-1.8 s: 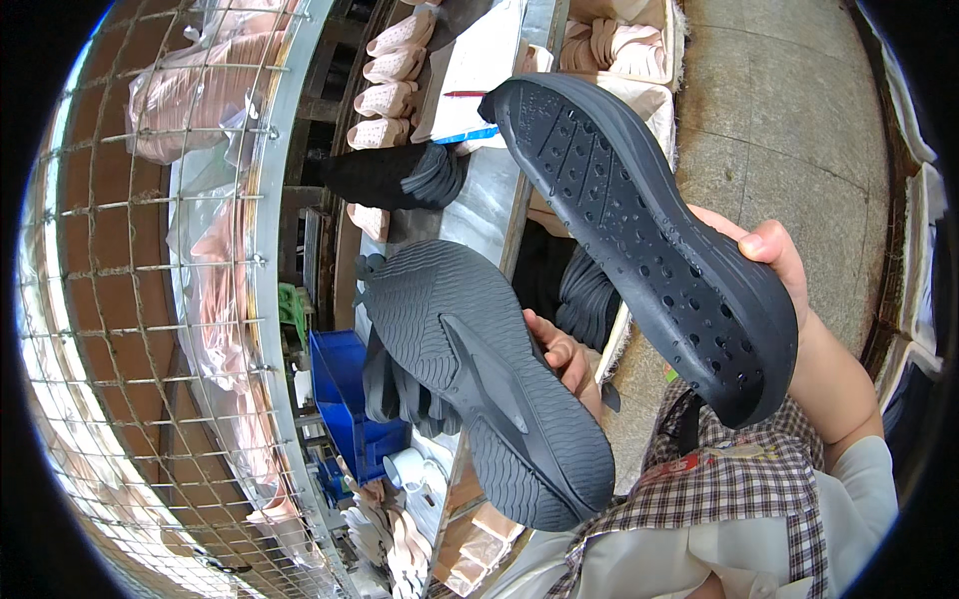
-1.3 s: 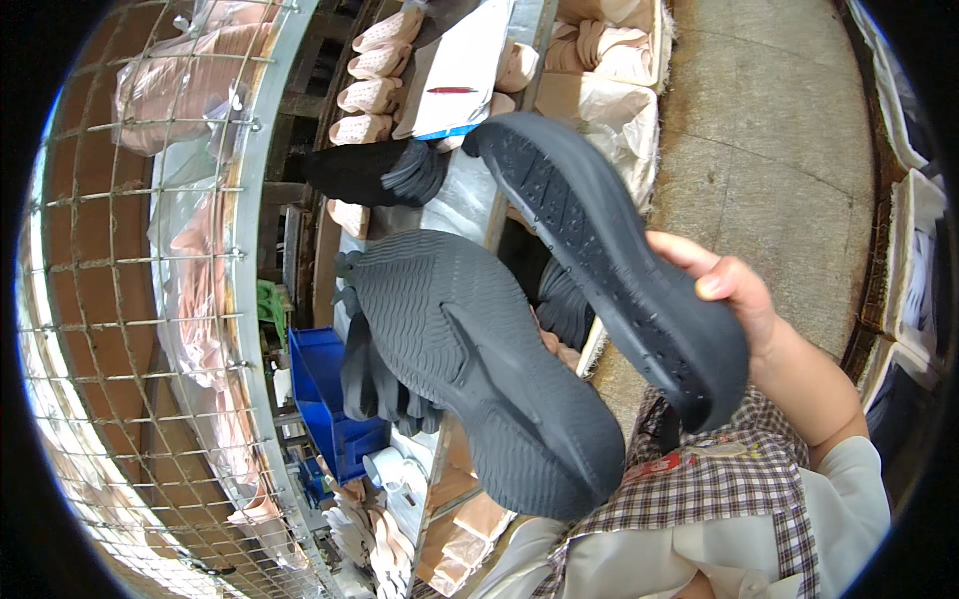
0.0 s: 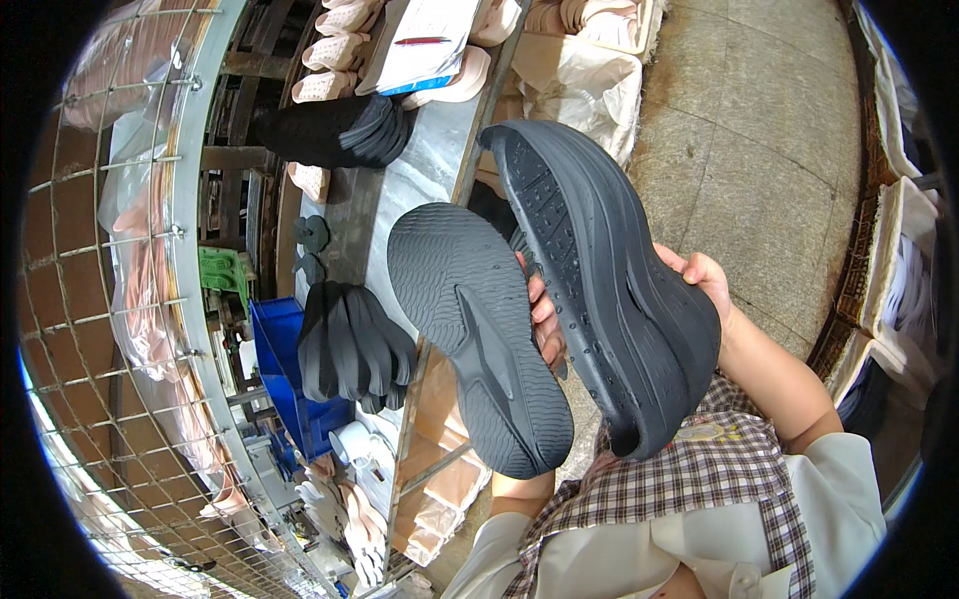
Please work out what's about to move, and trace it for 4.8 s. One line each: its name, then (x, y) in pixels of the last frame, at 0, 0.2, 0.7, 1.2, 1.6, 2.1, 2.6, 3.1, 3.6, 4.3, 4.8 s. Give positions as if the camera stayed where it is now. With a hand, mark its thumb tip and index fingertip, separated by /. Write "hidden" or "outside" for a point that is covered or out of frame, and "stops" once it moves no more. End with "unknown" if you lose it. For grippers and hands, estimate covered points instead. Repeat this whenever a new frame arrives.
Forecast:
stack of black shoe soles: (607, 292) (607, 286) (609, 288) (581, 283) (578, 272) (684, 210) (705, 197) (692, 225) (598, 255) (584, 258) (647, 233)
left hand: (478, 306)/(521, 253) (483, 305)/(516, 255) (465, 310)/(493, 253) (467, 319)/(491, 260) (470, 338)/(508, 277) (453, 357)/(516, 308) (530, 329)/(572, 300) (526, 297)/(540, 282) (456, 325)/(517, 262) (449, 335)/(505, 272) (422, 358)/(485, 278)
right hand: (691, 274)/(621, 244) (694, 272)/(623, 242) (690, 270)/(626, 244) (689, 264)/(635, 230) (673, 267)/(625, 230) (716, 238)/(656, 239) (718, 246)/(658, 240) (715, 250)/(667, 229) (652, 276)/(589, 228) (644, 297)/(594, 239) (672, 254)/(603, 253)

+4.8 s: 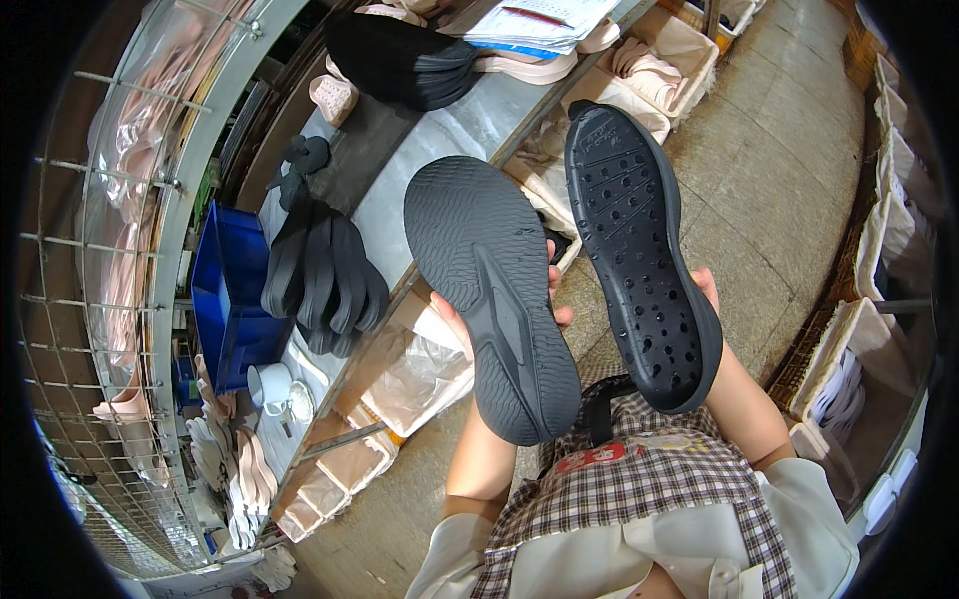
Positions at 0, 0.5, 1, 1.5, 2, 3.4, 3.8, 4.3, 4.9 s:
stack of black shoe soles: (641, 262) (605, 355) (511, 250) (511, 250) (511, 250) hidden hidden hidden hidden
stack of black shoe soles: (402, 63) (402, 63) (402, 63) (398, 55) (374, 78) (559, 288) (601, 311) (608, 308) (601, 301)
left hand: (424, 295)/(520, 236) (560, 334)/(575, 340) (480, 296)/(471, 280) (449, 54)/(435, 106) (395, 105)/(408, 109) (505, 235)/(490, 230) (561, 252)/(568, 263) (561, 249)/(579, 263) (551, 241)/(568, 250)
right hand: (689, 269)/(627, 253) (618, 330)/(600, 320) (547, 251)/(542, 248) (620, 331)/(614, 330) (645, 329)/(641, 328) (628, 287)/(582, 311) (664, 310)/(617, 336) (672, 314)/(630, 335) (675, 309)/(632, 327)

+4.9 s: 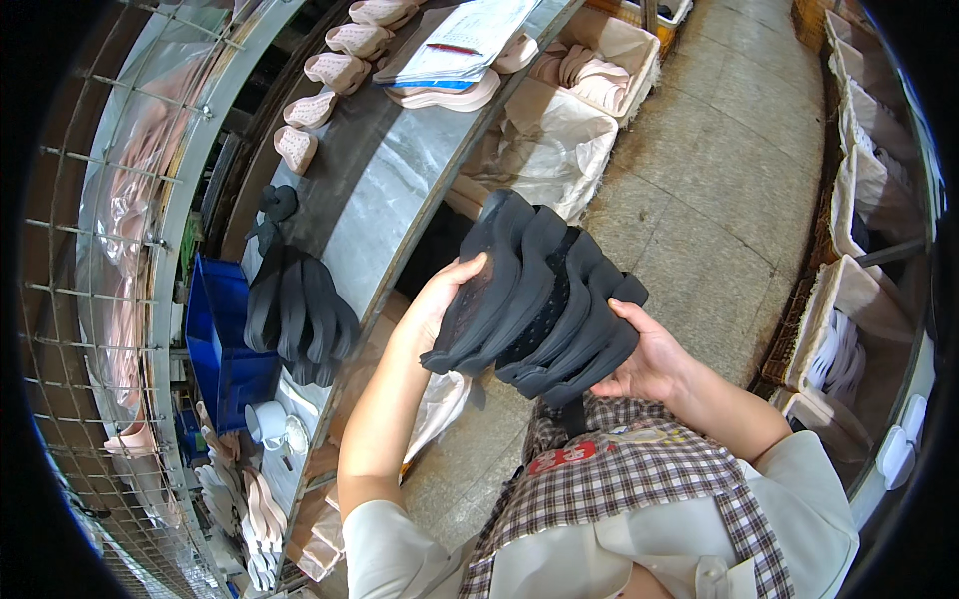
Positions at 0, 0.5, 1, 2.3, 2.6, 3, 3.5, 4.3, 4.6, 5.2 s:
stack of black shoe soles: (532, 302) (553, 238) (534, 220) (479, 276) (510, 216) (517, 204) (502, 209) (545, 245) (521, 267) (541, 312)
left hand: (486, 255)/(507, 261) (459, 272)/(466, 239) (456, 273)/(451, 240) (456, 320)/(464, 280) (414, 339)/(427, 285) (412, 332)/(435, 278) (412, 320)/(457, 279) (429, 308)/(456, 273) (445, 310)/(460, 268) (522, 341)/(522, 326)
right hand: (614, 300)/(579, 324) (596, 309)/(639, 234) (584, 321)/(632, 217) (571, 322)/(553, 266) (606, 264)/(556, 235) (633, 253)/(583, 234) (599, 279)/(548, 257) (604, 298)/(565, 275) (599, 298)/(565, 281) (622, 317)/(593, 302)

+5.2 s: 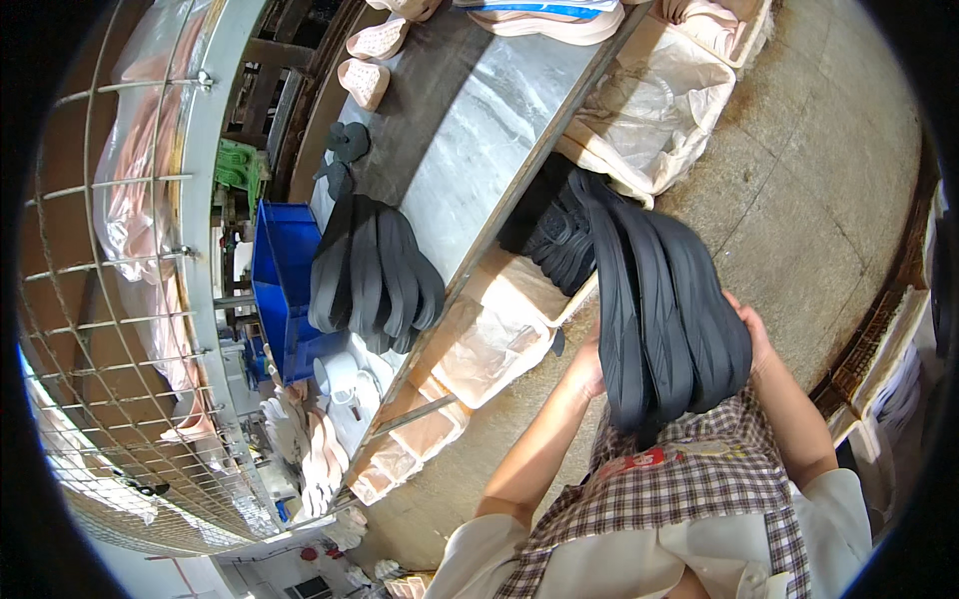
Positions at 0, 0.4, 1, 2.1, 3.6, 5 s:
stack of black shoe soles: (664, 314) (602, 293) (367, 381) (367, 381) (367, 381) hidden
stack of black shoe soles: (375, 273) (375, 273) (375, 273) (389, 268) (420, 243) (419, 293)
left hand: (628, 327)/(627, 305) (564, 291)/(587, 285) (404, 367)/(375, 362) (369, 304)/(357, 292) (565, 390)/(562, 382) (374, 389)/(361, 385)
right hand: (735, 315)/(707, 288) (669, 292)/(649, 289) (444, 274)/(442, 262) (316, 250)/(354, 209) (621, 303)/(621, 295) (387, 318)/(397, 313)

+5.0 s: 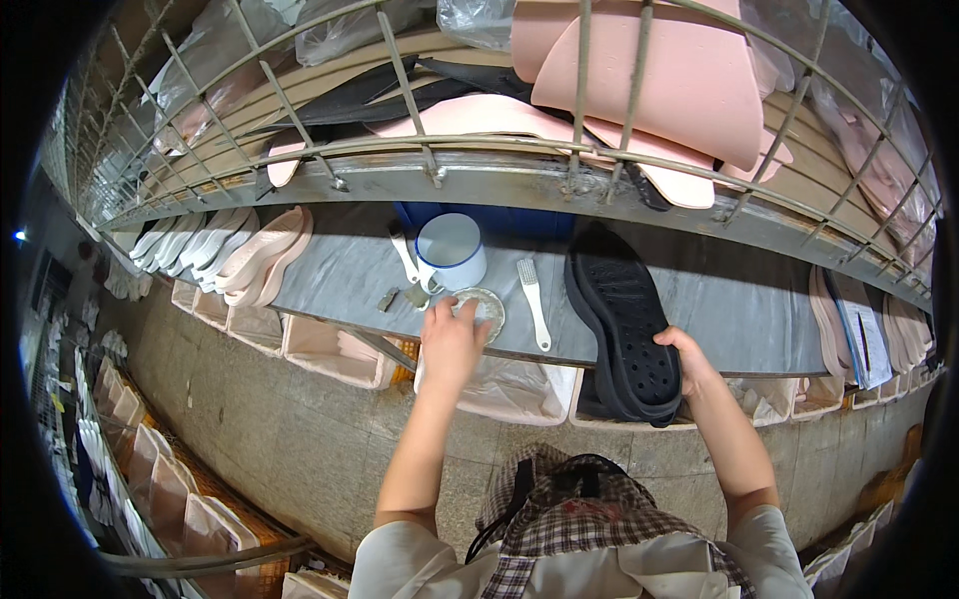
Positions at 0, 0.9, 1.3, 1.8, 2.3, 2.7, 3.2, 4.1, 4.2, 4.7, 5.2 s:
stack of black shoe soles: (623, 322) (600, 326) (562, 328) (540, 320) (570, 317) (575, 288) (541, 276) (499, 268) (496, 271) (471, 257) (465, 251)
white enamel mug: (451, 252) (451, 252) (451, 252) (451, 252) (447, 266) (439, 285) (423, 295) (420, 314) (420, 312) (413, 312) (423, 307)
round white mug lid: (477, 314) (460, 236) (459, 240) (449, 246) (445, 249) (435, 269) (421, 287) (416, 303) (415, 303) (400, 293) (407, 286)
left hand: (483, 325)/(474, 303) (446, 226)/(445, 217) (453, 228)/(453, 218) (484, 310)/(482, 303) (439, 297)/(432, 298) (423, 317)/(419, 317) (407, 334)/(404, 329) (401, 351)/(397, 340) (399, 354)/(395, 345) (392, 340)/(385, 330) (401, 337)/(389, 331)
right hand: (658, 336)/(632, 327) (614, 324)/(599, 316) (574, 323)/(569, 308) (548, 307)/(553, 299) (584, 305)/(574, 290) (591, 277)/(574, 272) (546, 252)/(546, 251) (540, 233)/(543, 216) (554, 253)/(558, 234) (535, 236)/(549, 246) (521, 250)/(533, 256)

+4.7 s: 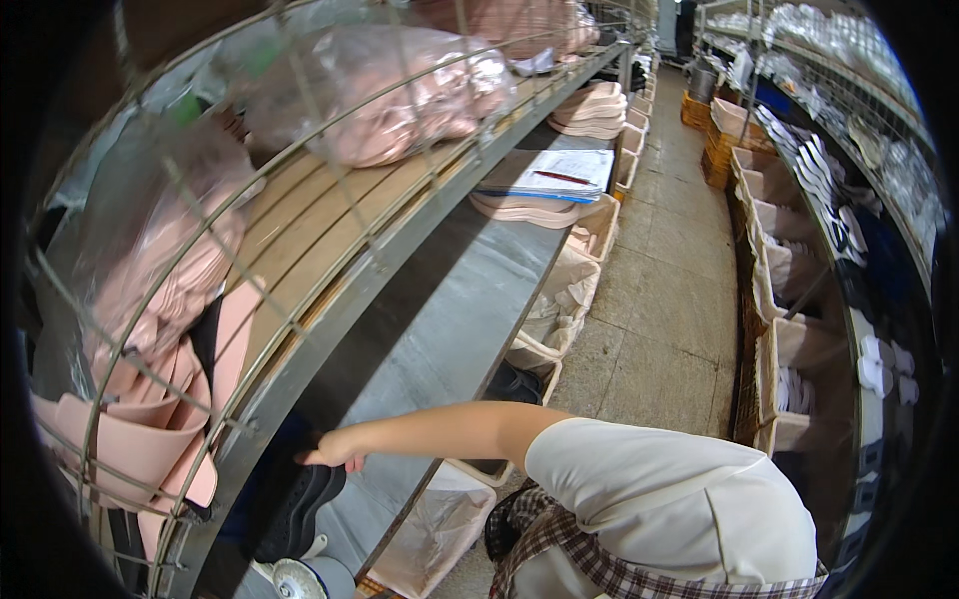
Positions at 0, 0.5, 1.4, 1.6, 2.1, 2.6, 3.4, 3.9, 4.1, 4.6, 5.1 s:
stack of black shoe soles: (300, 506) (295, 508) (293, 499) (312, 472) (330, 459) (538, 347) (710, 195) (682, 118) (656, 93) (597, 76) (597, 76)
left hand: outside outside (345, 597)/(343, 598) (341, 593)/(342, 595) (336, 591)/(336, 594) (462, 479)/(427, 483) (692, 214)/(676, 201) (664, 169)/(660, 168) (637, 174)/(633, 176) (653, 163)/(649, 167) (654, 179)/(650, 182)
right hand: (296, 459)/(317, 445) (304, 473)/(319, 462) (309, 453)/(312, 431) (340, 428)/(344, 407) (379, 414)/(382, 400) (595, 327)/(583, 318) (716, 203)/(713, 224) (683, 125)/(684, 128) (657, 98)/(655, 103) (593, 78)/(599, 86) (598, 81)/(602, 85)

